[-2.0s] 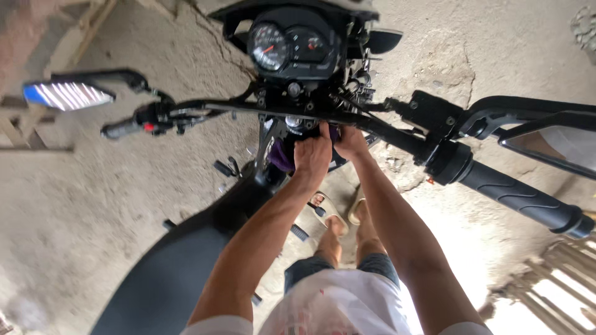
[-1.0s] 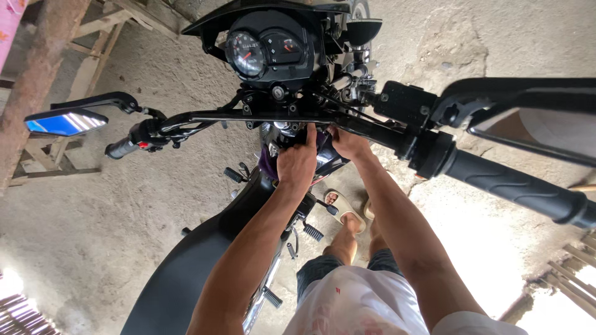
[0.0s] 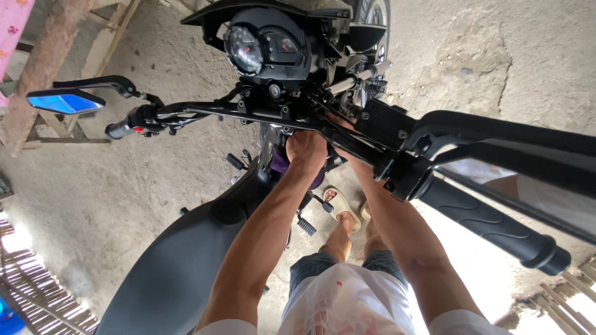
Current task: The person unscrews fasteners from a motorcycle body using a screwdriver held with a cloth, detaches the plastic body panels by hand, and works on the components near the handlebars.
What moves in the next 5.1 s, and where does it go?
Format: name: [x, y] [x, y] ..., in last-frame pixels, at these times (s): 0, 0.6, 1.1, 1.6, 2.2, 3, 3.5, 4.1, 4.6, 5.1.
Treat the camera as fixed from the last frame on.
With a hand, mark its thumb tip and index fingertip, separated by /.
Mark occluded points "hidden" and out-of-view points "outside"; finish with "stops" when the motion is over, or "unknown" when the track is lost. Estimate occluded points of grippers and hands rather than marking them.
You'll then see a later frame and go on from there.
purple and gray cloth bundle: [291, 165] [294, 169] [273, 186] [274, 163] [282, 154] [277, 149] [274, 152] [263, 148] [260, 154] [296, 219]
left hand: [317, 144]/[314, 139] [311, 147]/[310, 144] [297, 184]/[308, 169] [304, 161]/[309, 124] [315, 137]/[312, 127] [309, 145]/[309, 114] [308, 145]/[308, 117] [297, 149]/[301, 121] [295, 149]/[298, 124] [305, 206]/[294, 194]
right hand: [332, 126]/[331, 112] [332, 127]/[332, 113] [331, 129]/[330, 115] [335, 129]/[333, 126] [333, 143]/[335, 127] [325, 145]/[333, 144] [327, 145]/[334, 139] [327, 143]/[336, 152] [330, 141]/[338, 146] [308, 144]/[326, 114]

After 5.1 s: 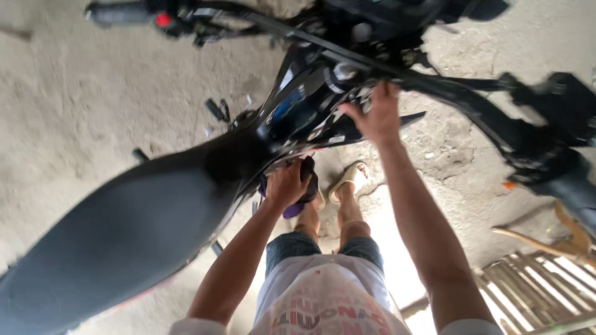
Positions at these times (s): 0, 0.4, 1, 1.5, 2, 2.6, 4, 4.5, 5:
purple and gray cloth bundle: [298, 188] [294, 168] [295, 152] [289, 150] [286, 152] [289, 152] [298, 98] [301, 102] [296, 101]
left hand: [312, 177]/[301, 161] [292, 155]/[262, 134] [285, 144]/[270, 134] [271, 137]/[270, 136] [273, 140]/[271, 139] [275, 137]/[271, 138] [309, 48]/[316, 6] [310, 44]/[323, 15] [296, 50]/[298, 42]
right hand: [341, 110]/[371, 82] [345, 106]/[362, 79] [348, 102]/[367, 80] [345, 101]/[362, 72] [348, 97]/[364, 79] [346, 110]/[370, 85] [295, 75]/[309, 42] [294, 75]/[316, 45] [292, 80]/[311, 41]

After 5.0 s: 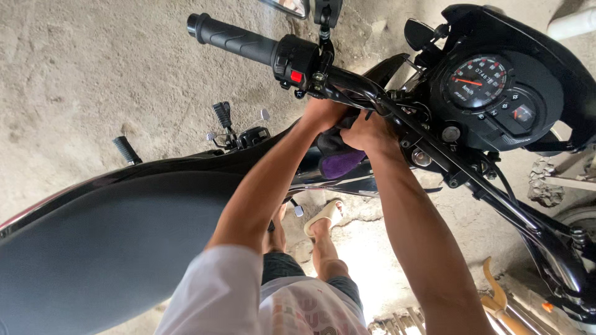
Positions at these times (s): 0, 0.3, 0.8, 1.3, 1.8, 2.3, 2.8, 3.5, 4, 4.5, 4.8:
purple and gray cloth bundle: [339, 151] [337, 141] [340, 149] [320, 162] [394, 198] [388, 191] [388, 193] [386, 187] [390, 189] [414, 202] [402, 224]
left hand: [349, 100]/[350, 93] [306, 146]/[305, 142] [300, 146]/[299, 140] [299, 149]/[299, 144] [314, 173]/[303, 148] [335, 195]/[316, 175] [378, 216]/[370, 195] [388, 212]/[366, 188] [383, 209]/[367, 185] [409, 214]/[404, 199] [409, 224]/[391, 213]
right hand: [344, 132]/[369, 100] [344, 130]/[369, 98] [344, 137]/[366, 117] [335, 171]/[340, 150] [389, 199]/[407, 187] [384, 183]/[400, 175] [387, 183]/[401, 171] [388, 182]/[399, 172] [393, 185]/[403, 168] [407, 206]/[413, 188] [422, 177]/[418, 172]

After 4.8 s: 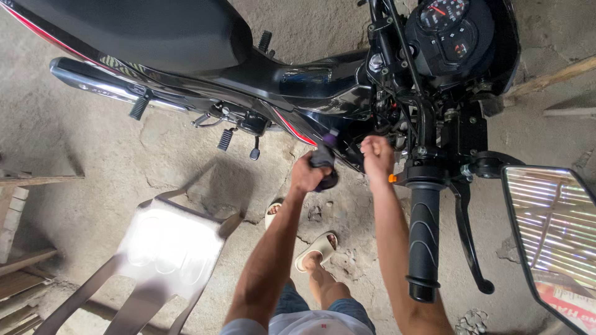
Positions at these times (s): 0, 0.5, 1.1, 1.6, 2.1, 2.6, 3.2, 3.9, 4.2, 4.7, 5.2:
purple and gray cloth bundle: [323, 163] [335, 164] [341, 154] [346, 155] [340, 151] [342, 152] [339, 153] [326, 157] stops
left hand: [329, 160]/[322, 151] [323, 170]/[331, 156] [328, 159]/[333, 152] [332, 159]/[334, 147] [330, 162]/[333, 149] [338, 165]/[338, 146] stops
right hand: [366, 143]/[366, 141] [342, 125]/[347, 138] [360, 115]/[369, 108] [364, 120]/[369, 116] [363, 116]/[368, 113] [366, 119]/[372, 115] [364, 119]/[369, 113] [349, 120]/[365, 109] [350, 121]/[367, 110] [358, 120]/[378, 105] [358, 106]/[371, 101]

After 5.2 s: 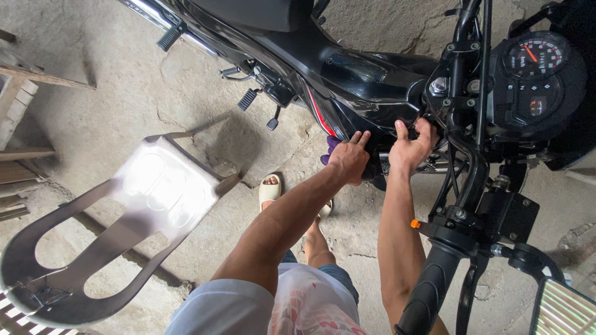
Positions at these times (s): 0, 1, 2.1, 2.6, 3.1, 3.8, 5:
purple and gray cloth bundle: [345, 158] [355, 165] [315, 80] [311, 97] [312, 110] [323, 101] [319, 98]
left hand: [353, 177]/[360, 159] [349, 177]/[352, 165] [330, 72]/[326, 79] [319, 85]/[320, 87] [314, 103]/[326, 99] [326, 92]/[329, 94] [327, 77]/[332, 80]
right hand: [396, 122]/[411, 122] [400, 124]/[416, 121] [398, 116]/[407, 120] [397, 124]/[407, 122] [398, 134]/[414, 127] [366, 131]/[373, 150] [398, 104]/[416, 109]

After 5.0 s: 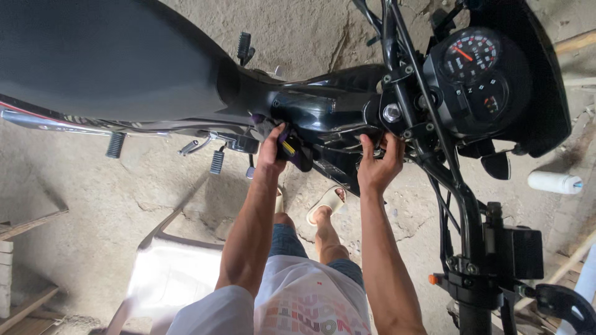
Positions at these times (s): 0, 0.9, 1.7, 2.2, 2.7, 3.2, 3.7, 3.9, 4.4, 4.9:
purple and gray cloth bundle: [284, 141] [272, 103] [262, 108] [295, 71] [334, 61] [129, 52] [110, 82] [109, 66] stops
left hand: [282, 125]/[289, 124] [282, 108]/[272, 104] [276, 102]/[271, 108] [308, 82]/[292, 71] [364, 64]/[350, 42] [154, 35]/[115, 6] [176, 50]/[140, 13] [279, 69]/[282, 49] [370, 88]/[390, 87] [358, 87]/[367, 89]
right hand: [362, 135]/[380, 132] [363, 134]/[381, 132] [368, 121]/[393, 118] [370, 117]/[397, 115] [369, 118]/[388, 120] [374, 118]/[401, 131] [372, 113]/[393, 116] [369, 109]/[387, 123] [369, 113]/[391, 121] [365, 114]/[386, 122]

